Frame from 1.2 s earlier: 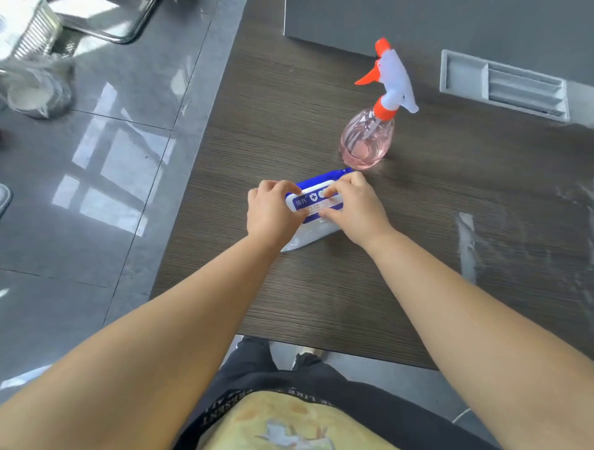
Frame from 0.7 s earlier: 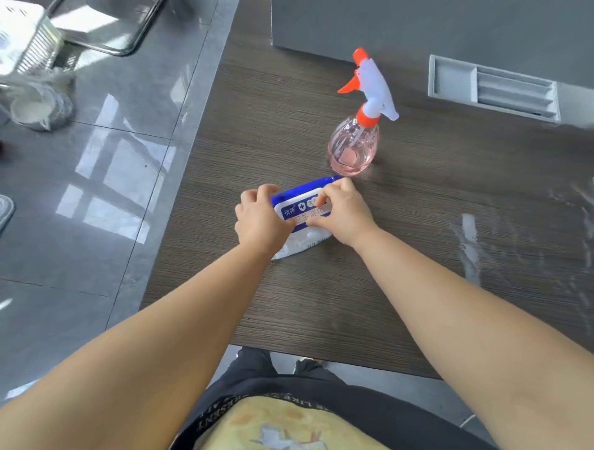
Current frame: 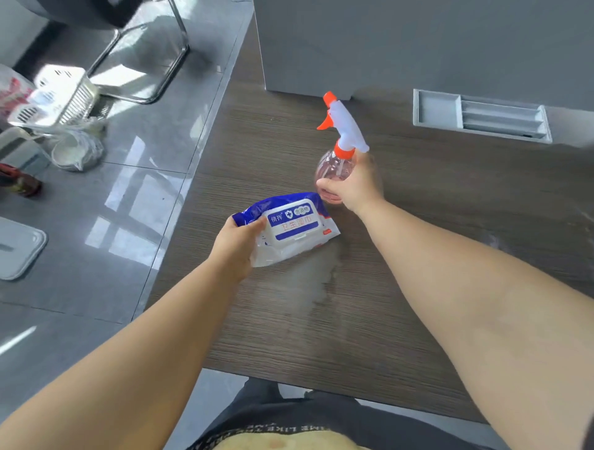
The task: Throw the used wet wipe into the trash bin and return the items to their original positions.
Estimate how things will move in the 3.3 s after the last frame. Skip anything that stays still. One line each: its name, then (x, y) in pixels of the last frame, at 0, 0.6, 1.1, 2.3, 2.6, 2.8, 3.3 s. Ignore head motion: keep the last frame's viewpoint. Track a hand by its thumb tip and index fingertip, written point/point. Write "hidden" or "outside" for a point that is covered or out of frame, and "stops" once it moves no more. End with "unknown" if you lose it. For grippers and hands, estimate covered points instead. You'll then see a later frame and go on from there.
blue and white wet wipe pack: (291, 227) (387, 209) (547, 203) outside outside outside outside
pink spray bottle with orange trigger: (339, 165) (501, 193) outside outside outside outside outside
left hand: (267, 218)/(258, 216) (363, 191)/(355, 186) (523, 179)/(522, 172) outside outside outside outside
right hand: (315, 179)/(347, 152) (466, 197)/(504, 176) outside outside outside outside outside

